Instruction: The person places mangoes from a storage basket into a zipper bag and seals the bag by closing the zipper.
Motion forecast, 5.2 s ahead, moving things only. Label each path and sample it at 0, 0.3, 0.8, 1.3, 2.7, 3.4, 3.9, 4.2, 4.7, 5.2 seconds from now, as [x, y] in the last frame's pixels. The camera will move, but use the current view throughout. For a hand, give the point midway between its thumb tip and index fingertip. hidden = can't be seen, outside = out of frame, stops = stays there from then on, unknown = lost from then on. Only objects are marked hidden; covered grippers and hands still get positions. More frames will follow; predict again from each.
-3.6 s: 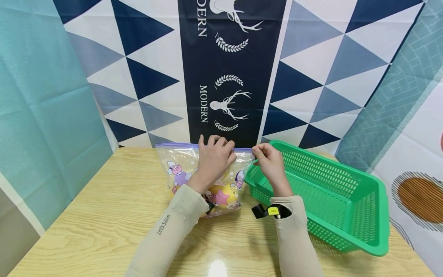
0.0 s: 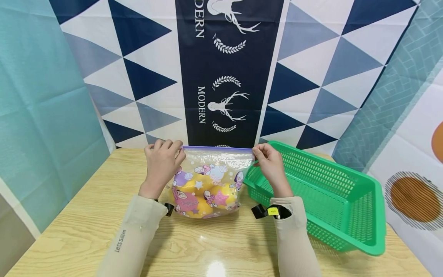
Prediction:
clear cartoon-printed zipper bag of mangoes: [205, 182] [206, 181] [206, 182] [206, 181] [204, 181] [205, 181] [206, 194] [206, 190] [205, 186] [204, 186]
left hand: [189, 147] [185, 146] [179, 146] [174, 147] [172, 147] [165, 146] [167, 151] stops
right hand: [260, 150] [260, 150] [261, 150] [261, 150] [258, 151] [261, 151] [261, 154] [258, 152] [253, 150] [250, 151]

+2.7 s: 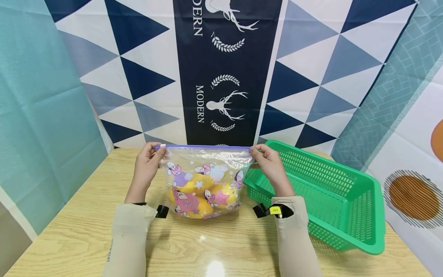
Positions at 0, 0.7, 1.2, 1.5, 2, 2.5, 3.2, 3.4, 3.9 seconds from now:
clear cartoon-printed zipper bag of mangoes: [204, 181] [205, 181] [205, 194] [205, 190] stops
left hand: [171, 147] [163, 146] [166, 152] [168, 149] [167, 150] [169, 152] [170, 155] stops
right hand: [258, 151] [261, 150] [260, 154] [258, 151] [252, 150] [250, 150] [244, 154] stops

